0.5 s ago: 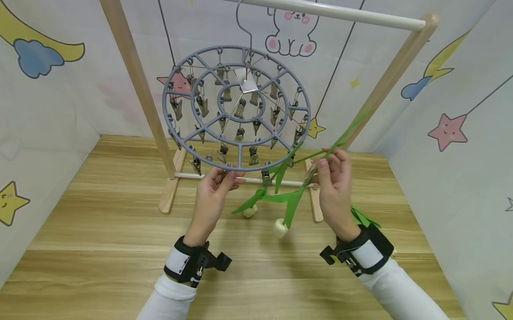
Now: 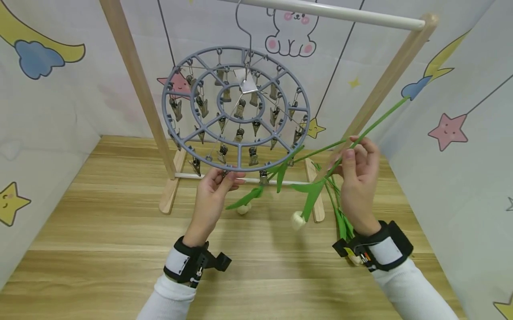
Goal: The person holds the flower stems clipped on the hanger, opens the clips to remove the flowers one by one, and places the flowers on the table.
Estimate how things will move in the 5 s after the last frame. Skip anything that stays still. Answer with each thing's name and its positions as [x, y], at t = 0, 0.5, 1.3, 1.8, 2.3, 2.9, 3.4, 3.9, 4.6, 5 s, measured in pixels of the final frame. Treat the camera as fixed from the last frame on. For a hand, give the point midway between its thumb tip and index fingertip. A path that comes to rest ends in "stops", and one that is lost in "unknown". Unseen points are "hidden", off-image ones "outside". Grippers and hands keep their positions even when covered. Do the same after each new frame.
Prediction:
white artificial tulip: [337, 165] [364, 154] [399, 142] [409, 142] [405, 160] [394, 176] [370, 187] [357, 197] [366, 198] [366, 197]
right hand: [342, 145] [367, 129] [393, 117] [398, 121] [381, 141] [359, 165] [345, 183] [340, 188] [341, 193] [341, 195]

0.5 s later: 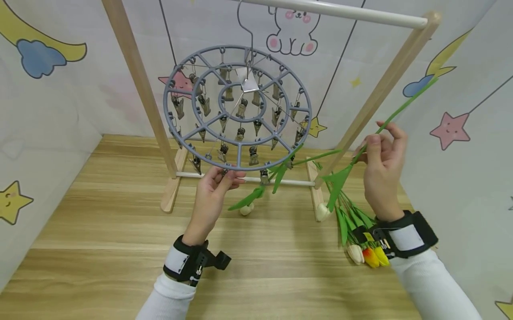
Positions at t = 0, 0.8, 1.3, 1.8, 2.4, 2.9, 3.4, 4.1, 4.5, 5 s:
white artificial tulip: [361, 154] [397, 142] [408, 142] [401, 160] [388, 176] [365, 187] [352, 197] [362, 198] [362, 197] [377, 204]
right hand: [369, 131] [396, 119] [402, 124] [385, 143] [362, 167] [347, 185] [342, 191] [343, 195] [343, 197] [344, 193]

